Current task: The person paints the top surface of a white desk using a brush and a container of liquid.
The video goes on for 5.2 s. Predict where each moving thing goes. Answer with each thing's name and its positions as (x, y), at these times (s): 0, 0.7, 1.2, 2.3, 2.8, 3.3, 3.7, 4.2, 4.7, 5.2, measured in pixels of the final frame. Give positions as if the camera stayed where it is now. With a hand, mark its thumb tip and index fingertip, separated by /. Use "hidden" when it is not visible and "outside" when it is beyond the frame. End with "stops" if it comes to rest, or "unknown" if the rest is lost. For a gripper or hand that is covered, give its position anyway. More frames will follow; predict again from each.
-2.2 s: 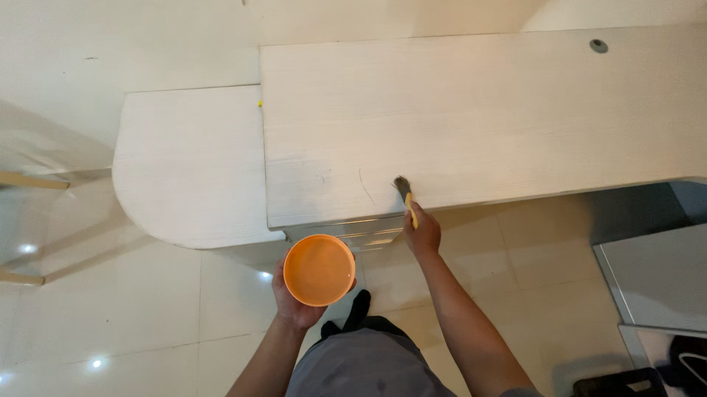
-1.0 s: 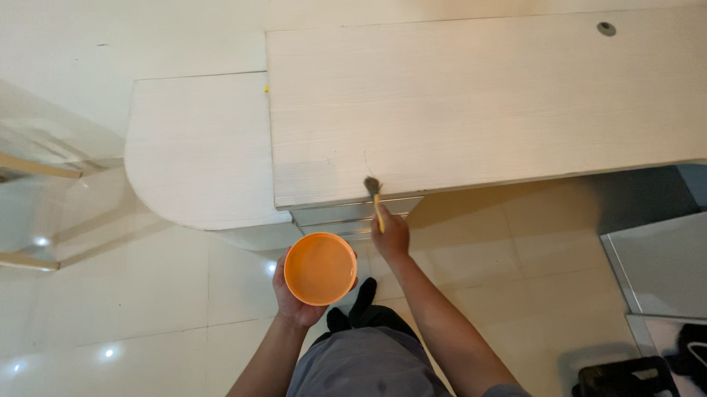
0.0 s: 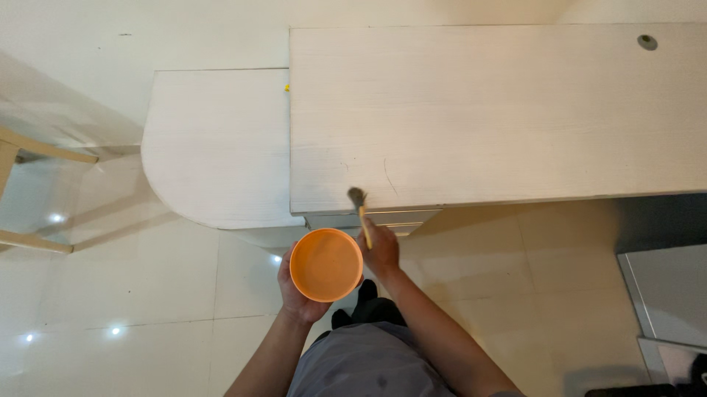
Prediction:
orange plastic bowl: (326, 265) (329, 255) (327, 250) (320, 242) (315, 239) (319, 236) (319, 230) (329, 221) (332, 216) (333, 208)
paintbrush with yellow handle: (361, 213) (383, 209) (411, 205) (370, 194) (418, 192) (371, 193) (422, 185) (380, 186) (399, 177) (396, 171)
left hand: (293, 245)/(328, 234) (298, 235)/(334, 226) (296, 229)/(334, 219) (286, 222)/(322, 212) (282, 217)/(327, 210) (287, 215)/(328, 206) (287, 208)/(329, 199) (299, 200)/(338, 190) (303, 195)/(340, 186) (303, 187)/(341, 179)
right hand: (361, 233)/(364, 217) (381, 226)/(385, 212) (407, 222)/(412, 210) (369, 211)/(372, 198) (414, 208)/(418, 196) (373, 209)/(374, 195) (417, 198)/(423, 189) (380, 202)/(382, 190) (396, 193)/(402, 181) (395, 189)/(398, 175)

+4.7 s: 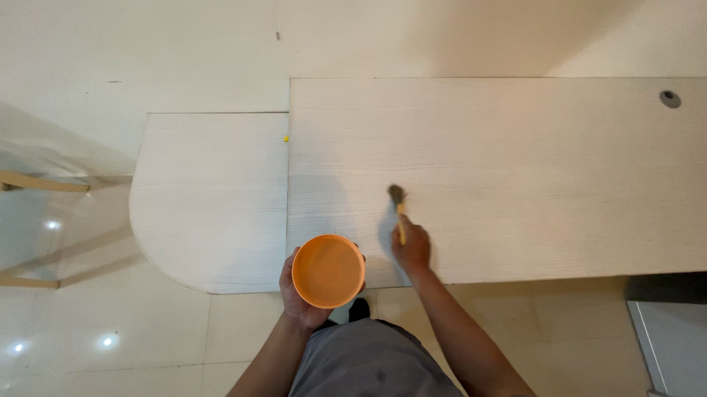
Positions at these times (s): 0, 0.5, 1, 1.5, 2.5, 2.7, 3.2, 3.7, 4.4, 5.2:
orange plastic bowl: (328, 271) (329, 261) (329, 251) (323, 242) (338, 219) (339, 215) (339, 212) (342, 211) (343, 206) (342, 195)
paintbrush with yellow handle: (400, 211) (397, 205) (383, 203) (430, 191) (445, 176) (416, 178) (429, 173) (377, 175) (392, 163) (403, 142)
left hand: (297, 248)/(337, 238) (297, 239)/(338, 230) (297, 228)/(336, 222) (294, 218)/(335, 212) (308, 195)/(348, 188) (308, 192)/(350, 186) (309, 189)/(348, 182) (312, 191)/(347, 183) (314, 185)/(351, 177) (313, 175)/(351, 166)
right hand: (396, 228)/(403, 214) (395, 223)/(399, 209) (381, 221)/(384, 206) (425, 208)/(430, 198) (441, 187)/(447, 178) (410, 193)/(417, 183) (427, 187)/(432, 176) (379, 191)/(382, 179) (391, 179)/(398, 167) (401, 157)/(409, 146)

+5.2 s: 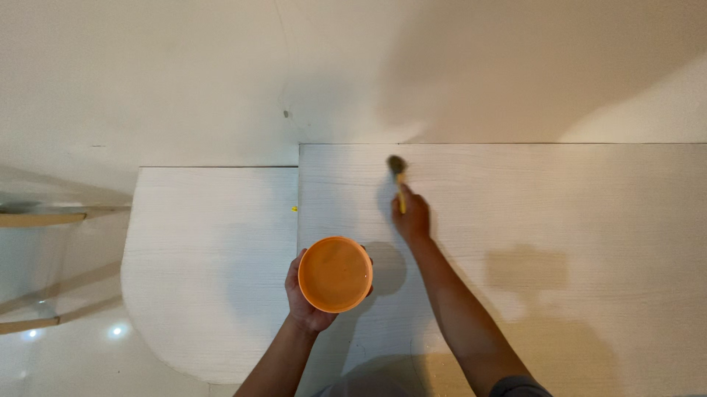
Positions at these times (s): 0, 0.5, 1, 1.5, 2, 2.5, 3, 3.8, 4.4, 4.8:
orange plastic bowl: (335, 275) (332, 275) (328, 277) (330, 278) (330, 276) (332, 282) (330, 287) (325, 295) (320, 301) (318, 306)
paintbrush with yellow handle: (400, 181) (436, 167) (373, 171) (428, 171) (412, 175) (376, 184) (425, 184) (429, 183) (392, 193) (393, 195)
left hand: (303, 250)/(344, 241) (298, 251)/(339, 242) (296, 254)/(338, 244) (296, 255)/(340, 244) (297, 253)/(341, 243) (298, 258)/(342, 247) (297, 263)/(341, 254) (291, 271)/(335, 260) (285, 277)/(333, 266) (282, 284)/(330, 272)
right hand: (398, 198)/(406, 185) (430, 179)/(436, 169) (375, 190)/(376, 174) (421, 183)/(429, 173) (412, 189)/(416, 177) (376, 200)/(381, 186) (418, 197)/(424, 186) (423, 195)/(429, 184) (391, 207)/(395, 195) (389, 209)/(396, 197)

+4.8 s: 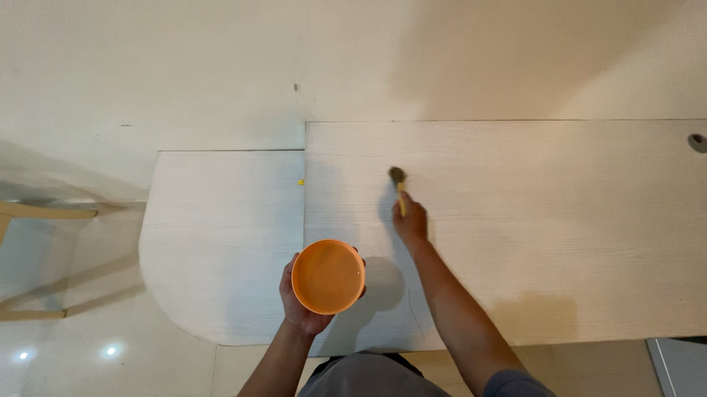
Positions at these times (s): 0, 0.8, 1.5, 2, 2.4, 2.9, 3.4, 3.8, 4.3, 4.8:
orange plastic bowl: (328, 277) (332, 278) (331, 282) (327, 286) (326, 291) (325, 299) (328, 309) (327, 317) (326, 330) (329, 338)
paintbrush with yellow handle: (400, 190) (401, 196) (418, 203) (393, 208) (405, 210) (409, 219) (362, 221) (415, 223) (376, 228) (378, 235)
left hand: (295, 254)/(341, 244) (298, 256)/(342, 245) (298, 258)/(344, 251) (295, 263)/(339, 253) (292, 265)/(339, 258) (292, 274)/(337, 265) (296, 283)/(339, 273) (294, 293)/(339, 282) (291, 307)/(337, 295) (296, 314)/(342, 303)
right hand: (397, 203)/(403, 193) (397, 209)/(403, 198) (415, 219)/(421, 210) (392, 226)/(397, 213) (401, 229)/(409, 219) (405, 234)/(410, 221) (364, 236)/(367, 221) (409, 236)/(415, 224) (377, 243)/(380, 228) (376, 250)/(382, 236)

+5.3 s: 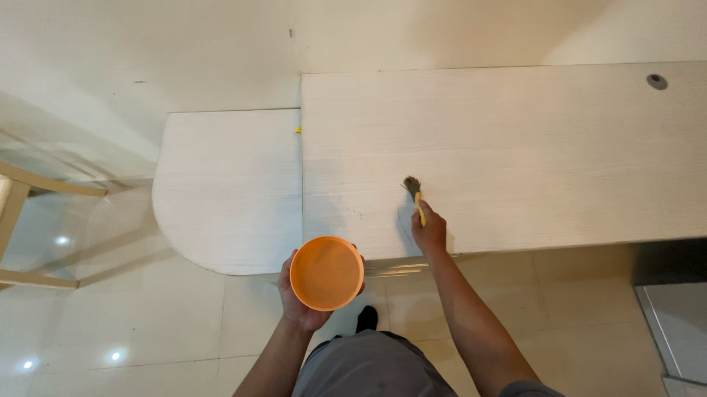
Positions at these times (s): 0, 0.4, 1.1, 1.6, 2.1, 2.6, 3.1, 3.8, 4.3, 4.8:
orange plastic bowl: (326, 273) (327, 277) (324, 285) (319, 294) (321, 304) (324, 312) (321, 311) (314, 307) (314, 293) (309, 283)
paintbrush with yellow handle: (418, 198) (374, 204) (377, 208) (416, 211) (395, 219) (381, 233) (413, 241) (429, 234) (378, 227) (362, 225)
left hand: (293, 251)/(338, 242) (294, 255)/(336, 245) (290, 264)/(329, 254) (286, 271)/(326, 264) (288, 279)/(332, 269) (290, 288)/(334, 277) (289, 287)/(334, 277) (281, 283)/(324, 273) (281, 271)/(324, 260) (276, 262)/(317, 250)
right hand: (414, 210)/(418, 200) (376, 218)/(380, 205) (377, 222)/(381, 210) (412, 224)/(417, 213) (394, 235)/(398, 221) (380, 250)/(384, 235) (410, 259)/(415, 245) (425, 247)/(432, 236) (378, 245)/(382, 230) (364, 241)/(369, 225)

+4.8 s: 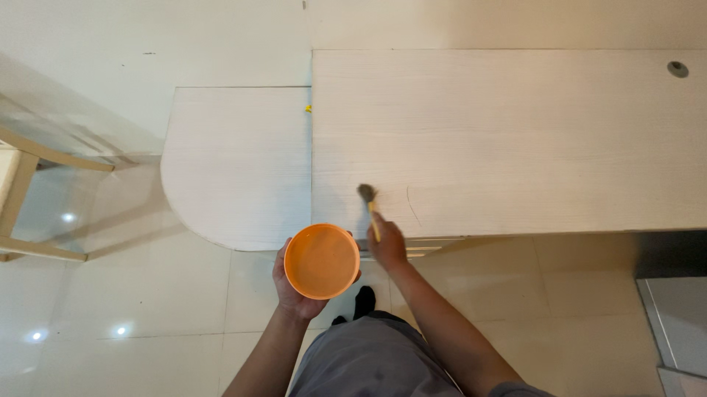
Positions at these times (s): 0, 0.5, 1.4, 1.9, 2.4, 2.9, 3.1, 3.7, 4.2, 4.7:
orange plastic bowl: (321, 261) (319, 260) (315, 264) (308, 274) (307, 281) (304, 281) (302, 280) (306, 277) (308, 270) (306, 264)
paintbrush with yellow handle: (371, 210) (429, 189) (397, 195) (416, 208) (393, 227) (385, 226) (376, 224) (369, 222) (405, 216) (412, 210)
left hand: (289, 239)/(330, 228) (286, 238)/(329, 228) (280, 241)/(324, 232) (275, 250)/(319, 239) (276, 254)/(321, 247) (271, 255)/(316, 248) (269, 255)/(313, 248) (275, 253)/(320, 244) (275, 246)/(320, 238) (273, 240)/(316, 232)
right hand: (372, 225)/(378, 210) (423, 200)/(430, 190) (397, 211)/(402, 197) (411, 223)/(415, 210) (395, 247)/(399, 229) (381, 243)/(387, 227) (377, 244)/(380, 228) (370, 240)/(375, 225) (398, 231)/(406, 219) (405, 226)/(411, 213)

